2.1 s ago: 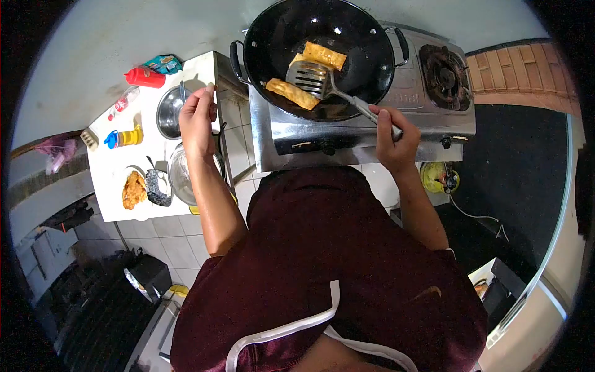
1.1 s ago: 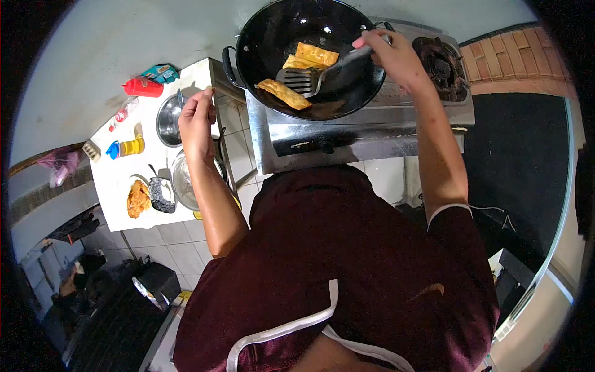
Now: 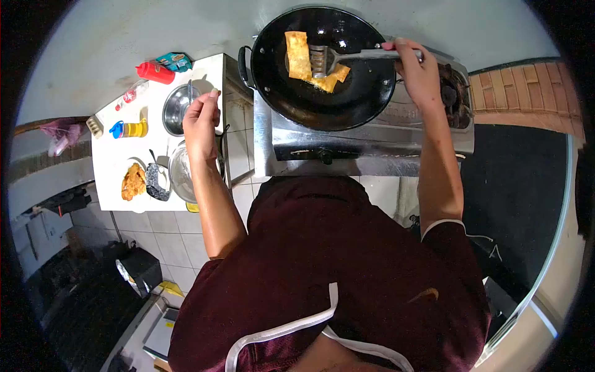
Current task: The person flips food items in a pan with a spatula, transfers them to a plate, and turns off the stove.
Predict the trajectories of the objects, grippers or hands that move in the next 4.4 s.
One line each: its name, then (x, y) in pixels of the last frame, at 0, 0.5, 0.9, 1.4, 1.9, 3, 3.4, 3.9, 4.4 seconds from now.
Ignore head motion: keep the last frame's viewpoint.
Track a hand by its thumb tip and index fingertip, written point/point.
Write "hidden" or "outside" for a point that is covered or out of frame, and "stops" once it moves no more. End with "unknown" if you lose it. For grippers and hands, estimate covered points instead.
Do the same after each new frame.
slotted metal spatula with gray handle: (358, 56) (317, 40) (150, 141) (123, 192) (106, 170) (128, 181) (329, 118) (370, 86) (358, 65)
golden fried spring roll: (298, 55) (246, 67) (123, 181) (113, 210) (102, 187) (101, 210) hidden hidden hidden
golden fried spring roll: (337, 71) (337, 71) (337, 71) (337, 71) (337, 71) (337, 71) (337, 71) (337, 71) (319, 59)
left hand: (214, 91)/(219, 93) (186, 140)/(191, 139) (131, 214)/(136, 212) (126, 254)/(130, 252) (126, 255)/(130, 253) (116, 232)/(121, 230) (144, 171)/(149, 169) (217, 142)/(224, 139) (216, 127)/(221, 128)
right hand: (400, 39)/(386, 45) outside/(373, 6) (140, 103)/(147, 110) (118, 175)/(122, 178) (100, 165)/(103, 162) (131, 170)/(135, 166) (370, 147)/(368, 132) (386, 101)/(388, 91) (380, 72)/(379, 64)

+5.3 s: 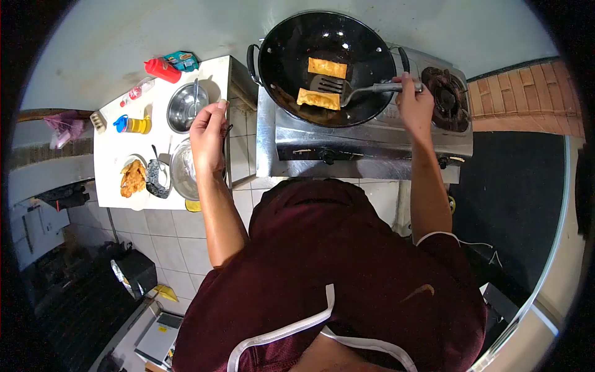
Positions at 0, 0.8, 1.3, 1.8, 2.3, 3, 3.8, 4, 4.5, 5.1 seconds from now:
slotted metal spatula with gray handle: (364, 89) (357, 101) (356, 88) (354, 94) (355, 95) (352, 91) (345, 111) (345, 111) (348, 104) (355, 100)
golden fried spring roll: (319, 100) (306, 103) (307, 100) (302, 100) (298, 99) (305, 89) (306, 94) (304, 94) (311, 102) (308, 107)
right hand: (403, 74)/(392, 80) (397, 106)/(387, 107) (392, 76)/(382, 81) (391, 89)/(383, 91) (394, 91)/(384, 93) (392, 79)/(384, 83) (371, 140)/(369, 134) (370, 140)/(368, 133) (377, 128)/(372, 123) (393, 110)/(386, 107)

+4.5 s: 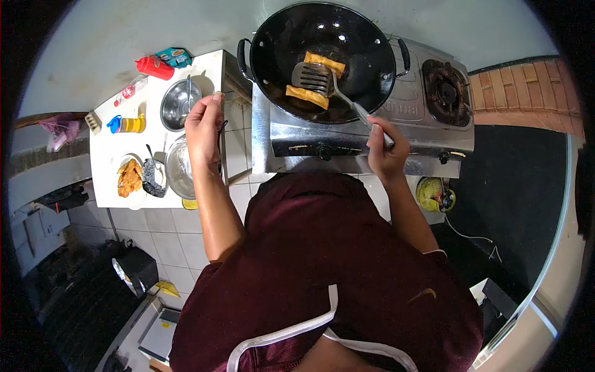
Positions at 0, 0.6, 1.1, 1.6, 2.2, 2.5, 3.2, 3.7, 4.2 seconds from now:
slotted metal spatula with gray handle: (345, 100) (352, 95) (351, 94) (348, 94) (349, 95) (350, 97) (354, 93) (354, 76) (340, 66)
golden fried spring roll: (307, 97) (303, 102) (304, 98) (302, 101) (302, 102) (301, 102) (305, 101) (310, 105) (294, 85)
left hand: (218, 94)/(222, 95) (215, 97)/(220, 99) (215, 97)/(219, 98) (217, 94)/(221, 97) (216, 95)/(221, 97) (217, 93)/(221, 95) (217, 94)/(221, 96) (214, 97)/(219, 100) (206, 100)/(211, 101)
right hand: (375, 125)/(370, 119) (393, 106)/(385, 103) (392, 106)/(383, 103) (390, 107)/(380, 104) (392, 108)/(382, 104) (393, 107)/(384, 104) (394, 99)/(385, 99) (388, 41)/(381, 53) (377, 35)/(368, 45)

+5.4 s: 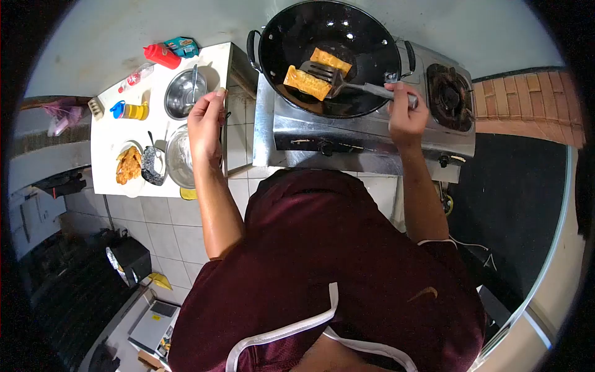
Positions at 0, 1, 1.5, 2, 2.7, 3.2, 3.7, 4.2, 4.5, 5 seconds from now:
slotted metal spatula with gray handle: (356, 86) (350, 104) (360, 80) (307, 28) (118, 173) (123, 178) (118, 175) (197, 82) (384, 54) (369, 67)
golden fried spring roll: (308, 83) (306, 85) (309, 71) (243, 51) (126, 175) (135, 184) stops
golden fried spring roll: (331, 61) (331, 61) (331, 61) (331, 61) (331, 61) (331, 61) (331, 61) (331, 61) (331, 61) (317, 78)
left hand: (222, 89)/(225, 91) (222, 84)/(226, 87) (216, 93)/(221, 95) (169, 154)/(176, 152) (116, 240)/(120, 238) (126, 237)/(130, 236) (121, 227)/(125, 227) (123, 150)/(128, 148) (209, 95)/(214, 95) (226, 105)/(231, 106)
right hand: (398, 83)/(388, 84) (384, 130)/(377, 126) (409, 76)/(396, 78) outside (113, 152)/(117, 157) (127, 175)/(129, 174) (123, 167)/(125, 168) (245, 94)/(237, 87) (423, 68)/(416, 65) (401, 55)/(397, 60)

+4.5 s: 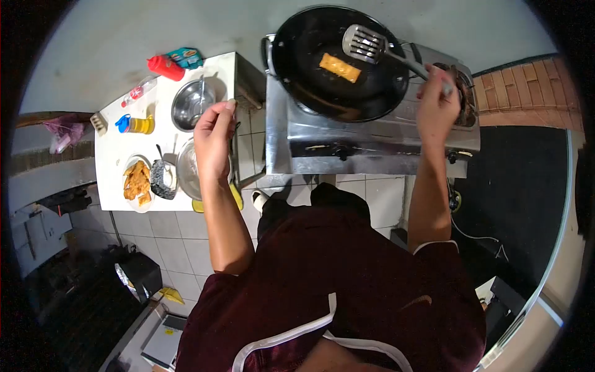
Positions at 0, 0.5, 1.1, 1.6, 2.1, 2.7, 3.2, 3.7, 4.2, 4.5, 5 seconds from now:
slotted metal spatula with gray handle: (396, 58) (380, 71) (370, 67) (373, 92) (374, 96) (362, 68) (357, 74) (367, 88) (369, 88) (363, 79) (361, 77)
golden fried spring roll: (340, 67) (327, 84) (324, 87) (327, 91) (319, 99) (314, 87) (312, 80) (320, 90) (317, 93) (313, 84) (312, 85)
left hand: (227, 103)/(232, 104) (245, 113)/(250, 114) (238, 97)/(243, 100) (232, 97)/(236, 98) (242, 89)/(246, 94) (232, 100)/(237, 102) (227, 104)/(231, 105) (232, 102)/(236, 102) (238, 98)/(242, 100) stops
right hand: (434, 71)/(426, 68) (409, 58)/(405, 63) (397, 39)/(391, 48) (407, 109)/(401, 100) (411, 97)/(402, 99) (389, 32)/(383, 43) (384, 75)/(380, 70) (401, 102)/(396, 96) (408, 78)/(396, 83) (402, 61)/(391, 68) (398, 61)/(388, 67)

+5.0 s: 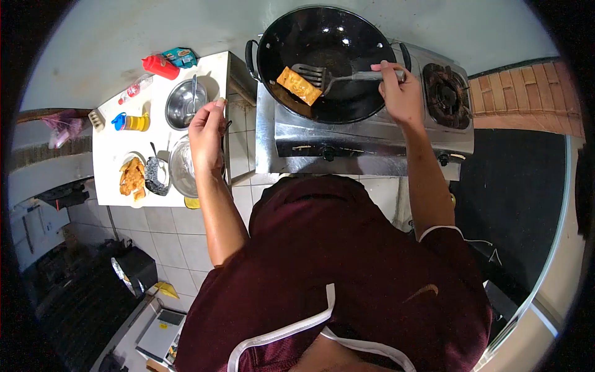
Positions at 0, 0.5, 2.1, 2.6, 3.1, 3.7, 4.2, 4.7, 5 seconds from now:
slotted metal spatula with gray handle: (345, 78) (350, 88) hidden hidden (329, 93) (352, 76) (339, 58) (361, 35) (277, 27)
golden fried spring roll: (299, 86) (299, 93) hidden hidden (305, 95) (313, 98) (295, 81) (301, 55) (220, 75)
right hand: (384, 62)/(373, 68) (390, 84)/(380, 85) unknown

